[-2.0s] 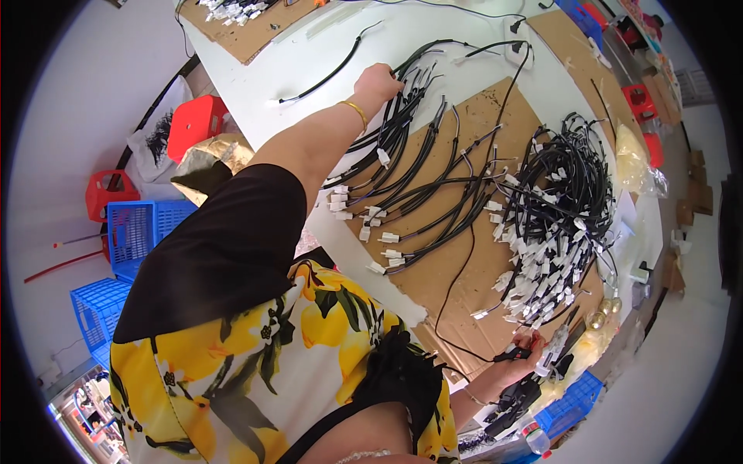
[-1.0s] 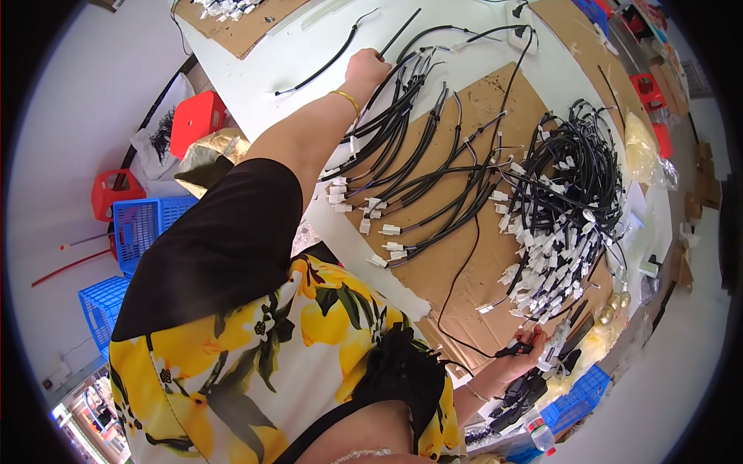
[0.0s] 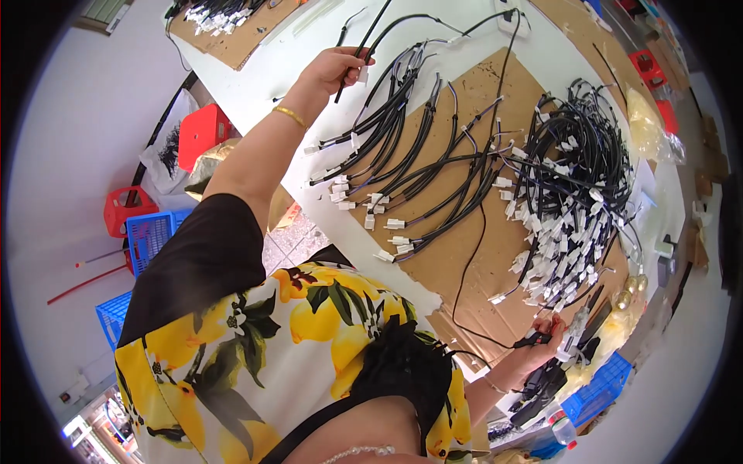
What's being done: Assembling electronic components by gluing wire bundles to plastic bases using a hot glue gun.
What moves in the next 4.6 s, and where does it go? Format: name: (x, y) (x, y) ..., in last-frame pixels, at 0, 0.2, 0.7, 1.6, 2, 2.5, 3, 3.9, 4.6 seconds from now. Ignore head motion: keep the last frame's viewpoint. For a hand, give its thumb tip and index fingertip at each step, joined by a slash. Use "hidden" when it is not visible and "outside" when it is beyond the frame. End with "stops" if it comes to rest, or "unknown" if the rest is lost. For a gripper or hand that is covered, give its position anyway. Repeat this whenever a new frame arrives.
white hot glue gun: (572, 333) (572, 335) (558, 354) (530, 373) (542, 344) (575, 327) (574, 338) stops
black glue stick: (362, 45) (391, 58) (608, 198) (570, 329) (576, 338) hidden hidden hidden hidden
black cable with white connector: (397, 22) (407, 31) (607, 166) (474, 156) (429, 157) stops
black cable with white connector: hidden hidden hidden hidden hidden (376, 70) (376, 70) (362, 68) (335, 94)
left hand: (364, 61)/(371, 53) (390, 73)/(404, 57) (586, 179)/(597, 164) (560, 333)/(557, 327) (551, 241)/(553, 234) (386, 132)/(388, 123) (314, 83)/(314, 71) (346, 91)/(343, 80) (373, 116)/(366, 106)
right hand: (565, 324)/(559, 319) (562, 328)/(557, 319) (550, 342)/(546, 337) (517, 364)/(515, 359) (529, 337)/(526, 334) (563, 318)/(560, 311) (571, 323)/(568, 316) (565, 319)/(565, 313) (563, 319)/(563, 313)

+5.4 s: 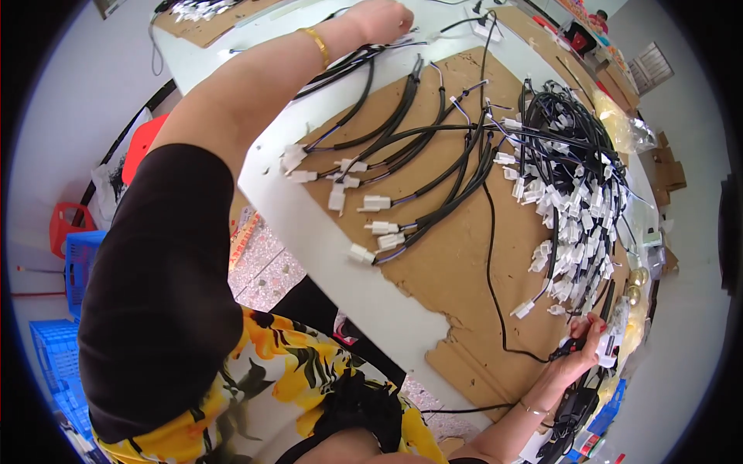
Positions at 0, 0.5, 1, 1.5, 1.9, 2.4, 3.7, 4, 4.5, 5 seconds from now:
white hot glue gun: (613, 336) (612, 340) (614, 329) (612, 319) stops
black cable with white connector: (418, 130) (418, 130) (418, 130) (418, 130) (418, 130) (418, 130) (397, 94) (393, 86) stops
bunch of black cables with white connectors: (342, 64) (330, 63) (318, 63) stops
bunch of black cables with white connectors: (392, 122) (392, 122) (392, 122) (392, 122) (392, 122) (385, 116) (359, 80) (346, 84) stops
bunch of black cables with white connectors: (450, 202) (450, 202) (450, 202) (450, 202) (450, 202) (450, 202) (450, 202) (450, 202) (443, 165) (386, 132)
left hand: (398, 31)/(398, 26) (423, 28)/(420, 30) outside (567, 182)/(567, 179) (442, 108)/(450, 102) (376, 123)/(364, 83) (357, 109)/(365, 104) (382, 119)/(387, 104) (401, 183)/(415, 182) (326, 134)/(345, 135)
right hand: (599, 322)/(591, 318) (596, 329)/(591, 325) (600, 316)/(592, 310) (601, 305)/(596, 298) (600, 303)/(596, 298) (600, 302)/(596, 293) (599, 306)/(592, 299) (597, 304)/(592, 298) stops

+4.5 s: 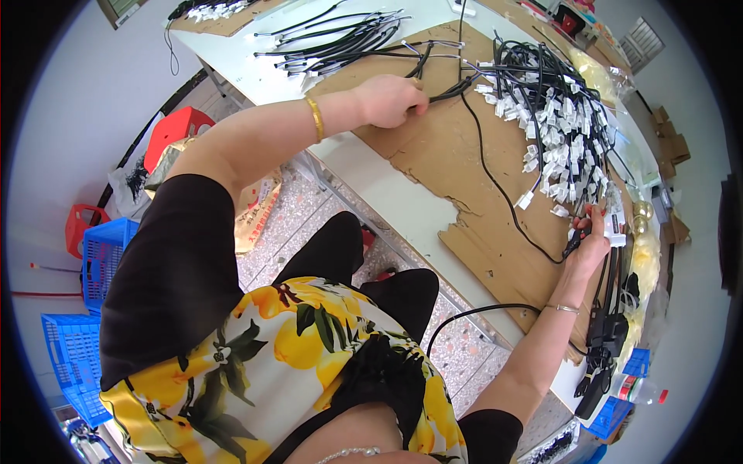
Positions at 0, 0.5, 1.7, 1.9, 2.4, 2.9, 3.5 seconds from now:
bunch of black cables with white connectors: (319, 38) (319, 38) (332, 33) (322, 23) (302, 23) stops
bunch of black cables with white connectors: (354, 49) (354, 49) (354, 49) (354, 49) (362, 53) (321, 34) (321, 34)
bunch of black cables with white connectors: (435, 93) (388, 71) (380, 71) (380, 71) (380, 71) (380, 71) (354, 43)
left hand: (404, 110)/(415, 110) (343, 78)/(357, 77) (314, 46)/(326, 40) (303, 37)/(316, 31) (364, 59)/(377, 52) (373, 58)/(379, 50) (351, 63)/(361, 55)
right hand: (597, 207)/(590, 204) (596, 206)/(589, 204) (597, 213)/(591, 212) (599, 217)/(592, 217) (599, 221)/(594, 220) (598, 217)/(592, 215) (597, 211)/(591, 210)

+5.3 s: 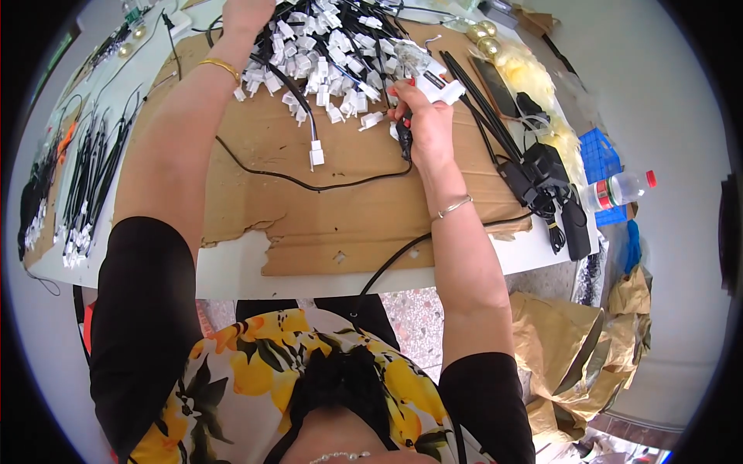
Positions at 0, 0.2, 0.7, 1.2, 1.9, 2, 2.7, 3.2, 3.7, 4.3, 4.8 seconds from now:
white hot glue gun: (427, 79) (438, 82) (437, 81) (435, 77) (443, 74) (441, 74) (454, 60) (446, 70) (454, 52) (464, 58) (443, 75)
black cable with white connector: hidden hidden (195, 105) (150, 100) (152, 163) (148, 167) (172, 195) (180, 157) (197, 79) (197, 86) (227, 55)
left hand: outside outside (199, 68)/(196, 48) (135, 60)/(141, 48) (177, 209)/(164, 206) (168, 213)/(156, 202) (192, 223)/(199, 207) (194, 193)/(210, 191) (219, 112)/(221, 81) (218, 115)/(221, 97) (254, 95)/(252, 70)
right hand: (403, 86)/(398, 91) (408, 86)/(404, 89) (407, 85)/(405, 85) (405, 82)/(404, 81) (413, 80)/(407, 80) (411, 78)/(405, 79) (423, 66)/(418, 67) (416, 75)/(408, 78) (426, 64)/(421, 63) (443, 72)/(434, 72) (417, 80)/(409, 87)

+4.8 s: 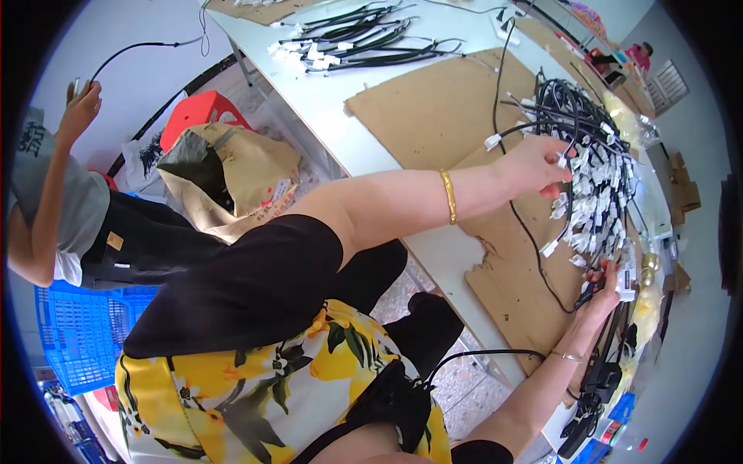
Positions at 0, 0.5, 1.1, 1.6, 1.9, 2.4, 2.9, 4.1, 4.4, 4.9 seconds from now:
white hot glue gun: (627, 274) (627, 274) (626, 275) (629, 271) (645, 262) (635, 250) (593, 245) (583, 238) stops
black cable with white connector: (576, 133) (599, 113) (570, 105) (580, 132) (577, 145) (573, 136) (581, 142) (586, 155) stops
left hand: (567, 176)/(573, 158) (565, 171)/(578, 159) (550, 171)/(565, 151) (551, 191)/(564, 178) (550, 192)/(563, 182) (545, 185)/(559, 171) (542, 185)/(550, 170) (540, 188)/(539, 169) stops
right hand: (614, 262)/(606, 260) (613, 263)/(605, 261) (611, 263)/(605, 260) (613, 261)/(610, 259) (628, 250)/(627, 248) (611, 242)/(613, 237) (568, 248)/(566, 241) (557, 241)/(563, 238) (557, 241)/(562, 239) (556, 241)/(560, 243)

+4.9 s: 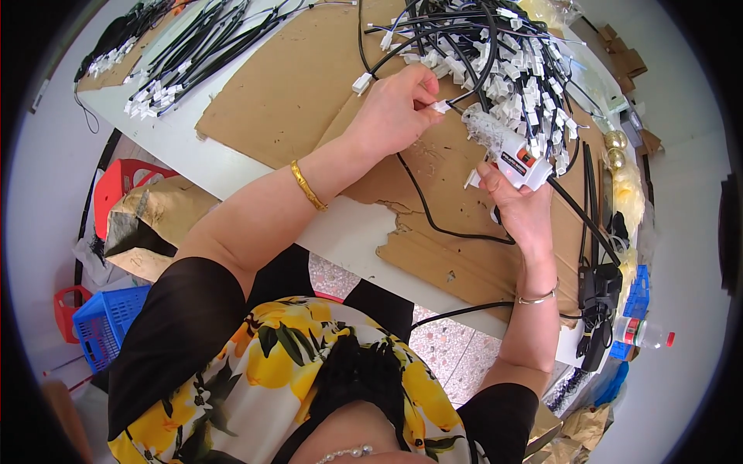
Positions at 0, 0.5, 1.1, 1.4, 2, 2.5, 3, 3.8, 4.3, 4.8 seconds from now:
left hand: (438, 115)/(430, 94) (437, 113)/(429, 92) (439, 115)/(434, 96) (441, 115)/(431, 91) (442, 116)/(436, 111) (434, 118)/(432, 96) stops

